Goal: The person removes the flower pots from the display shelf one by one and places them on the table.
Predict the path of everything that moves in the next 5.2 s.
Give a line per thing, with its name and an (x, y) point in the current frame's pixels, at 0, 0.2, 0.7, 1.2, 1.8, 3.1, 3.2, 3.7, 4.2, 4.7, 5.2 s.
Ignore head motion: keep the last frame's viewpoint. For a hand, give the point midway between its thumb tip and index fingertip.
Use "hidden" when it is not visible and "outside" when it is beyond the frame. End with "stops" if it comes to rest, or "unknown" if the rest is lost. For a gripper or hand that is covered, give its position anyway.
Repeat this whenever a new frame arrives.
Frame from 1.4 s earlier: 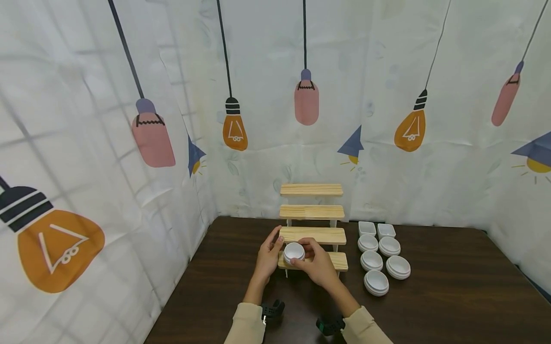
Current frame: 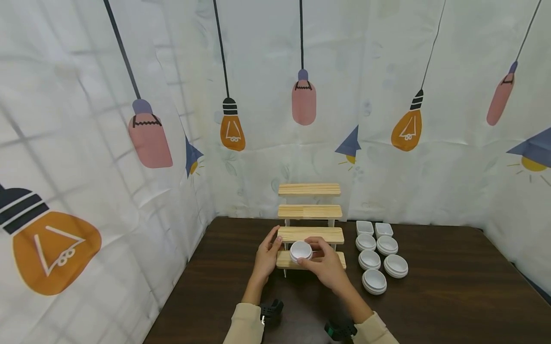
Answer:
small round white flower pot: (300, 252) (304, 253) (308, 254) (313, 256) (327, 260) (358, 269) (360, 269) (373, 270) (387, 274) (396, 278) (401, 282)
right hand: (293, 252) (295, 252) (299, 254) (305, 257) (320, 262) (352, 270) (355, 270) (366, 270) (383, 274) (391, 278) (396, 281)

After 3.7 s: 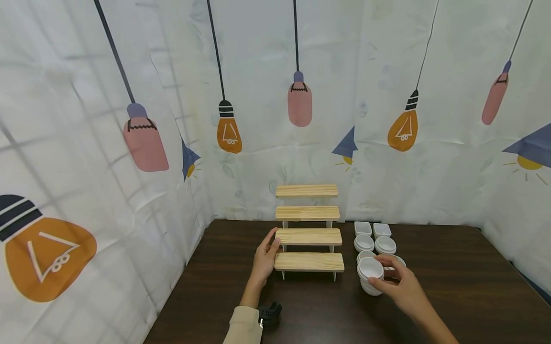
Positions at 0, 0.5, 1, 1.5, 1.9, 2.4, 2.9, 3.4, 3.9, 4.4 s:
small round white flower pot: (371, 270) (385, 275) (394, 278) (399, 282) (400, 284) (402, 287) stops
right hand: (364, 271) (381, 274) (389, 278) (394, 281) (395, 283) (397, 286) stops

